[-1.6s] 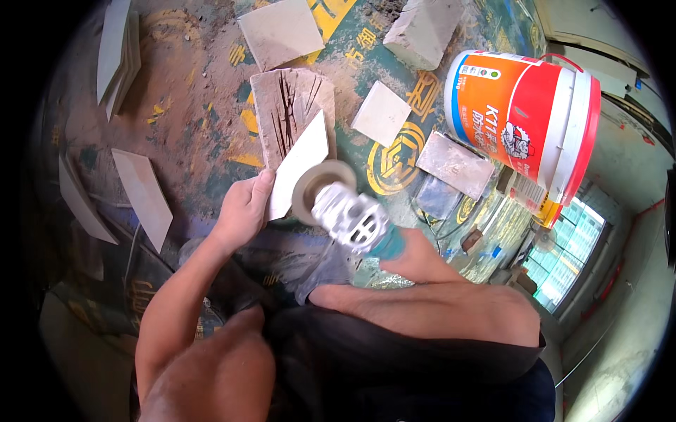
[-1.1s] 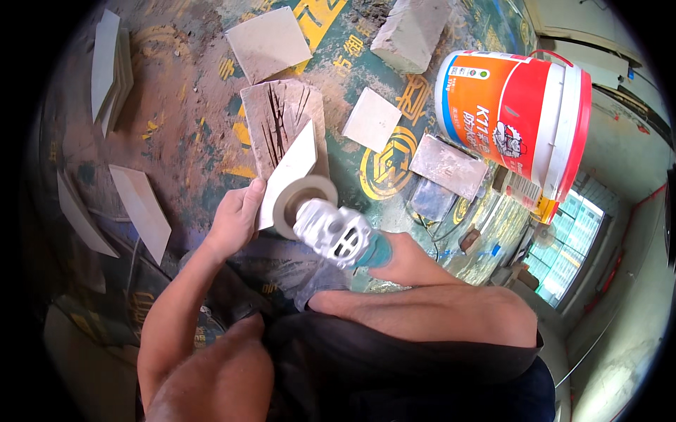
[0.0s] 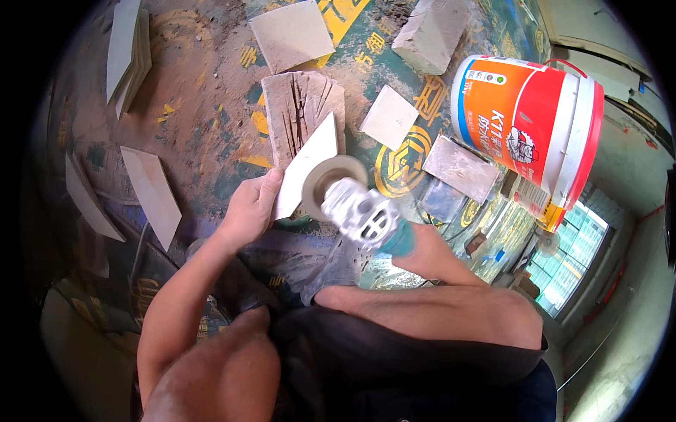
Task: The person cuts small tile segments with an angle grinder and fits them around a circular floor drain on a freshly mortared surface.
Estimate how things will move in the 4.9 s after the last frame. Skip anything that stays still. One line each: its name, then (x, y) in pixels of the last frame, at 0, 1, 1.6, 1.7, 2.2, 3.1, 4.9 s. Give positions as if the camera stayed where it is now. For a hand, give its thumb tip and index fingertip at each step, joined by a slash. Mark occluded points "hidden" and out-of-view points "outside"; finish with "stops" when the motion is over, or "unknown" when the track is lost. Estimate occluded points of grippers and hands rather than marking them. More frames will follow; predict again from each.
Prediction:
teal cordless angle grinder: (368, 217) (419, 201) (394, 221) (383, 233) (351, 248) (350, 246) (369, 226)
long trapezoid tile segment: (304, 166) (291, 165) (279, 157) (276, 156) (277, 156) (277, 157) (266, 163)
left hand: (279, 169)/(286, 200) (279, 176)/(266, 188) (260, 132)/(278, 146) (255, 132)/(277, 146) (257, 130)/(275, 144) (255, 135)/(274, 140) (244, 136)/(265, 144)
right hand: (391, 260)/(388, 235) (406, 247)/(406, 240) (390, 262)/(388, 246) (388, 271)/(384, 253) (382, 277)/(371, 253) (376, 279)/(366, 257) (383, 272)/(375, 252)

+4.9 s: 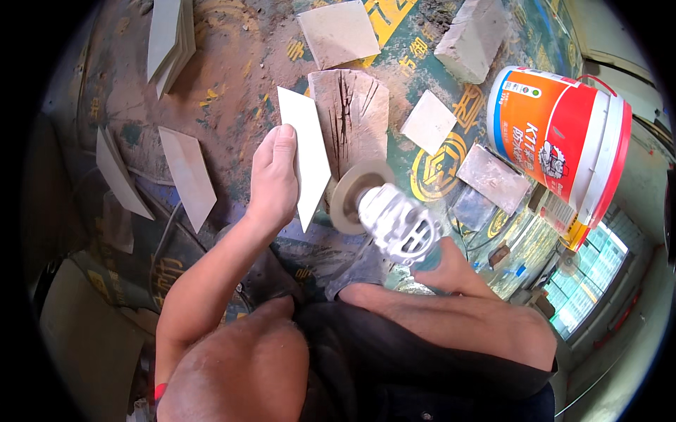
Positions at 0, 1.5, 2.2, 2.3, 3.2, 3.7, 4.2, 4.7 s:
teal cordless angle grinder: (401, 227) (465, 201) (467, 200) (463, 198) (397, 247) (379, 257) (385, 241) (382, 244)
long trapezoid tile segment: (306, 156) (340, 136) (332, 131) (329, 128) (330, 165) (336, 169) stops
left hand: (286, 127)/(307, 137) (317, 146)/(311, 108) (318, 140)/(299, 119) (345, 151)/(304, 131) (313, 137)/(329, 158) (320, 142)/(333, 157) stops
right hand: (411, 274)/(405, 253) (440, 245)/(439, 231) (440, 242)/(437, 228) (437, 243)/(435, 230) (415, 275)/(414, 255) (414, 284)/(409, 260) stops

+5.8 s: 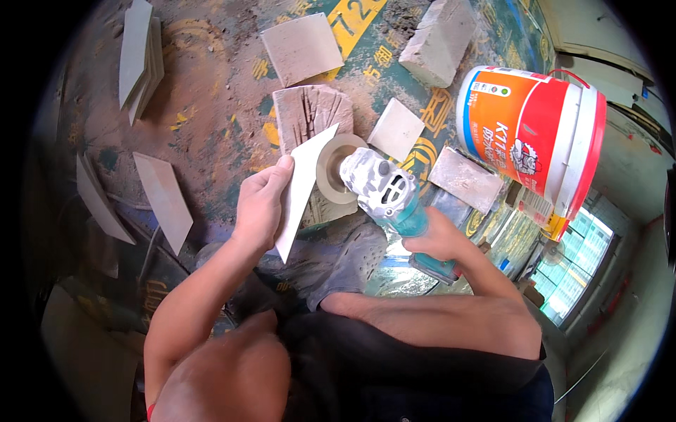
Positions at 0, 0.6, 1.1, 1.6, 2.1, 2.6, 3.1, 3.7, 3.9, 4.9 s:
teal cordless angle grinder: (389, 198) (382, 199) (384, 188) (390, 177) (372, 222) (378, 205) (421, 202) (391, 216) (407, 214) (382, 211)
long trapezoid tile segment: (300, 188) (299, 188) (294, 193) (295, 187) (297, 187) (296, 185) (124, 197) hidden hidden hidden
trapezoid tile segment with red mark: (164, 200) (164, 200) (164, 200) (164, 200) (164, 200) (164, 200) (164, 200) (157, 183) (196, 181) (296, 182)
left hand: (285, 157)/(301, 177) (285, 158)/(302, 177) (284, 156)/(301, 178) (283, 155)/(300, 177) (286, 155)/(306, 173) (285, 154)/(305, 176) (108, 202)/(128, 217) (189, 192)/(152, 196) (218, 206)/(181, 176) (267, 202)/(271, 173)
right hand: (406, 245)/(406, 235) (403, 244)/(403, 233) (403, 240)/(397, 226) (405, 232)/(396, 216) (402, 267)/(400, 251) (402, 252)/(397, 235) (411, 248)/(409, 235) (389, 268)/(387, 252) (400, 265)/(397, 245) (406, 256)/(404, 240)

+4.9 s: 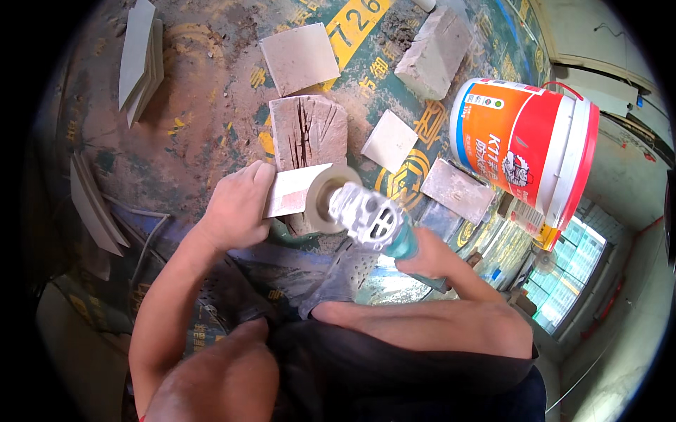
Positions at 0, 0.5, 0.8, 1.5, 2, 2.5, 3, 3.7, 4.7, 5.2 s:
teal cordless angle grinder: (374, 222) (370, 221) (365, 232) (387, 209) (386, 208) (421, 198) (390, 232) (354, 250) (368, 226) (376, 218)
trapezoid tile segment with red mark: (289, 191) (289, 192) (290, 190) (290, 192) (289, 191) (290, 176) (292, 181) stops
left hand: (261, 210)/(265, 181) (259, 212)/(267, 178) (259, 208)/(265, 179) (259, 210)/(265, 180) (258, 211)/(266, 179) (287, 210)/(272, 171) (274, 169)/(275, 183) (279, 163)/(283, 193) stops
right hand: (398, 266)/(395, 250) (396, 268)/(392, 251) (394, 273)/(389, 250) (403, 261)/(400, 248) (405, 261)/(401, 247) (415, 247)/(414, 240) (394, 279)/(391, 261) (388, 280)/(387, 257) (389, 272)/(387, 251) (393, 266)/(391, 246)

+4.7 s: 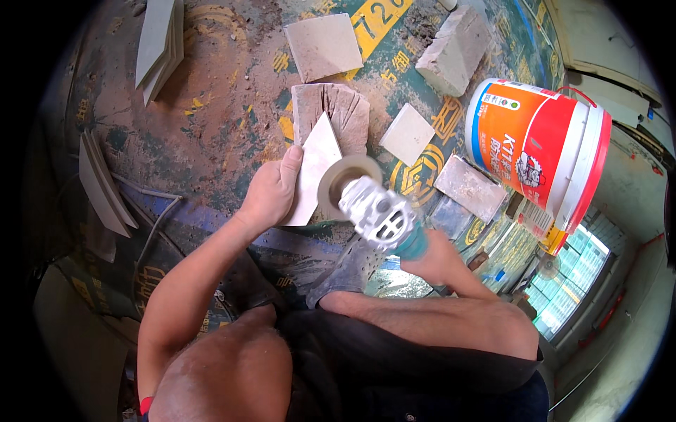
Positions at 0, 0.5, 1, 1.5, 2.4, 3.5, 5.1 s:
teal cordless angle grinder: (382, 217) (391, 210) (388, 212) (391, 204) (363, 257) (373, 240) (356, 253)
trapezoid tile segment with red mark: (314, 169) (314, 169) (312, 169) (313, 170) (295, 172) stops
left hand: (297, 148)/(300, 179) (297, 147)/(303, 179) (297, 147)/(302, 178) (297, 147)/(298, 180) (280, 150)/(304, 160) (274, 148)/(300, 156) (272, 148)/(298, 160)
right hand: (400, 265)/(400, 243) (405, 259)/(404, 239) (404, 261)/(403, 238) (408, 254)/(408, 234) (388, 284)/(381, 260) (391, 282)/(385, 260) (386, 285)/(378, 263)

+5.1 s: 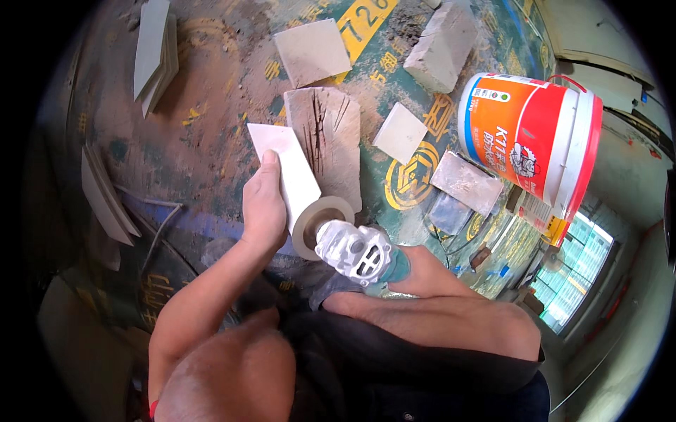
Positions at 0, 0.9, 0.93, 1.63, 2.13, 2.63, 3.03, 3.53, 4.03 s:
teal cordless angle grinder: (357, 252) (439, 157) (445, 163) (389, 136) (450, 115) (441, 103) (463, 82) stops
trapezoid tile segment with red mark: (289, 174) (81, 210) (85, 209) (99, 182) hidden hidden hidden hidden hidden
thin stack of tile segments: (107, 196) (107, 196) (107, 196) (112, 186) (109, 198) (84, 198) (115, 86) (124, 104) hidden
thick stack of tile segments: (155, 56) (155, 56) (155, 56) (155, 56) (155, 56) (155, 56) (155, 56) (159, 65) (539, 416)
left hand: (268, 154)/(294, 164) (103, 211)/(92, 212) (108, 206)/(92, 211) (126, 183)/(96, 188) (113, 197)/(96, 190) (86, 191)/(98, 175) (117, 78)/(137, 67) (133, 100)/(146, 91) unknown
right hand: (389, 283)/(380, 261) (419, 197)/(415, 192) (422, 199)/(417, 192) (366, 186)/(368, 177) (424, 128)/(423, 126) (433, 124)/(438, 123) (223, 65)/(249, 52) (153, 79)/(181, 68) outside/(391, 205)

